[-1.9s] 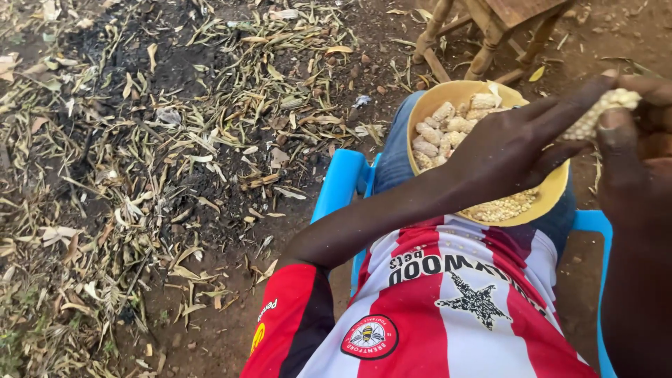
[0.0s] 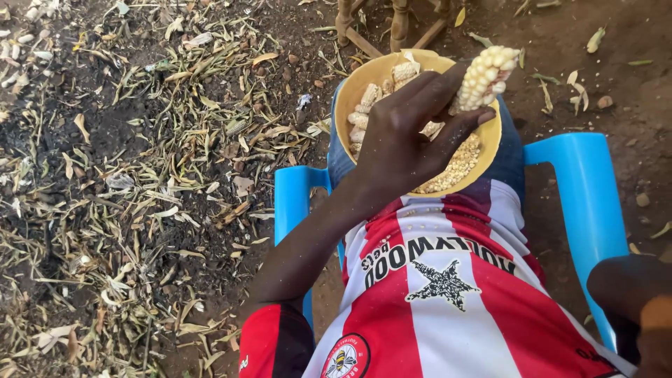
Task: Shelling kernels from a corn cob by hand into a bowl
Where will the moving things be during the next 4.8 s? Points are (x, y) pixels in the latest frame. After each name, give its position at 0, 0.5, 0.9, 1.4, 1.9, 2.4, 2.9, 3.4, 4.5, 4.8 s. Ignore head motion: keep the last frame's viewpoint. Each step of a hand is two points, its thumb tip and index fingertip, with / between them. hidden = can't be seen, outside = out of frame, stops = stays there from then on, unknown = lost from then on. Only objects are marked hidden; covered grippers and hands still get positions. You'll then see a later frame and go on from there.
partly shelled white corn cob: (485, 78) (475, 64) (469, 76) (466, 70) (470, 75) (470, 83) (470, 79) (468, 84) (460, 74) (465, 83)
left hand: (485, 116)/(476, 67) (480, 105)/(463, 32) (482, 110)/(465, 33) (476, 101)/(466, 30) (480, 103)/(482, 26) (475, 108)/(485, 34) (473, 107)/(474, 35) (472, 111)/(479, 43) (469, 116)/(460, 28) (473, 120)/(471, 43)

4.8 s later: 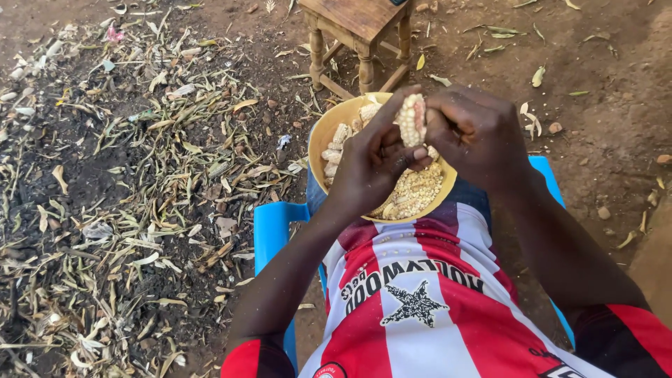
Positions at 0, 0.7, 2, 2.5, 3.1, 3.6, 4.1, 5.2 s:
partly shelled white corn cob: (412, 120) (408, 117) (403, 109) (402, 108) (405, 109) (408, 109) (419, 117) (407, 111)
left hand: (423, 150)/(411, 88) (417, 144)/(408, 85) (411, 140)/(397, 78) (407, 137)/(397, 80) (412, 137)/(399, 79) (413, 137)/(401, 77) (419, 147)/(416, 89) (420, 143)/(405, 79)
right hand: (422, 110)/(421, 105) (428, 126)/(428, 129) (421, 124)/(413, 111) (416, 122)/(409, 113) (428, 110)/(422, 114) (426, 113)/(426, 125) (433, 112)/(448, 134) (424, 115)/(424, 127)

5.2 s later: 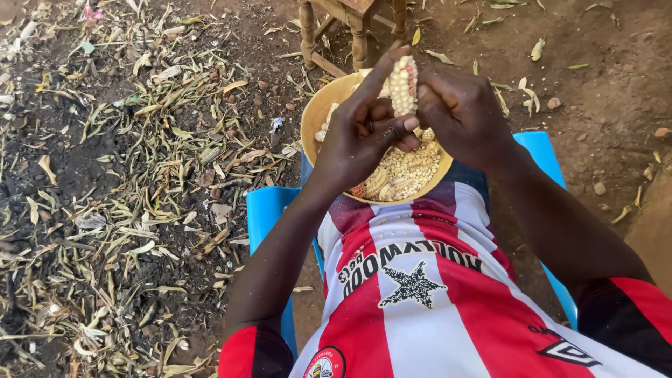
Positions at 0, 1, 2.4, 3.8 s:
right hand: (421, 90)/(421, 104) (425, 98)/(413, 100) (419, 115)/(413, 56) (431, 104)/(418, 48)

